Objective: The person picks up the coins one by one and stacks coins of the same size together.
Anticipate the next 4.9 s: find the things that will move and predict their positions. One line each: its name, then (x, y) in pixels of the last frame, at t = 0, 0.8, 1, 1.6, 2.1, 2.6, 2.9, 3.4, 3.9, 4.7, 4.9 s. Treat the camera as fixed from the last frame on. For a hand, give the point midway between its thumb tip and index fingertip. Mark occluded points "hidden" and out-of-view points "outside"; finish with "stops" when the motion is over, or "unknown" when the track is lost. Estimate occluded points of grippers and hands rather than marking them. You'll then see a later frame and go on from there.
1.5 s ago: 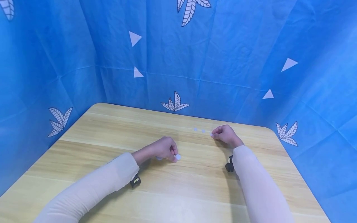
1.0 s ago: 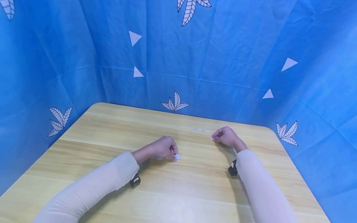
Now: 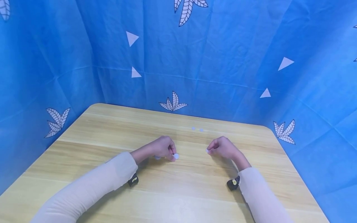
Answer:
small silver coin: (208, 151) (203, 156) (202, 157) (197, 159) stops
left hand: (172, 158) (173, 158) (173, 158) (173, 158) (173, 155) (183, 139) (187, 134) (191, 127) stops
right hand: (206, 151) (201, 156) (199, 158) (195, 160) stops

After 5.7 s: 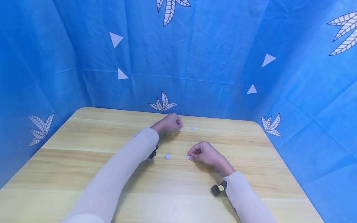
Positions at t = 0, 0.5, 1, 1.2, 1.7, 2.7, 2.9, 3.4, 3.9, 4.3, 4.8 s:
small silver coin: (181, 129) (175, 134) (175, 143) (175, 146) (180, 153) (185, 156) (184, 156) (186, 156) stops
left hand: (178, 128) (173, 133) (172, 142) (172, 145) (178, 153) (182, 156) (181, 157) stops

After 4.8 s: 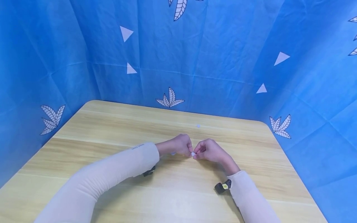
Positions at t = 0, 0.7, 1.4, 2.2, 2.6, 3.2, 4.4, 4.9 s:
left hand: (188, 156) (191, 138) (194, 126) (197, 127) (197, 127) (197, 126) (195, 121) (191, 124)

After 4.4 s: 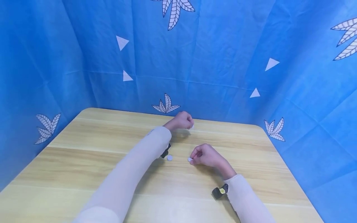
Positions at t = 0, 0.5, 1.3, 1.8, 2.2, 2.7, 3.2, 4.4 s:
small silver coin: hidden hidden (187, 151) (186, 157) (187, 158) stops
left hand: (190, 126) (187, 128) (184, 151) (183, 157) (184, 157) (185, 159) (184, 159) (185, 163)

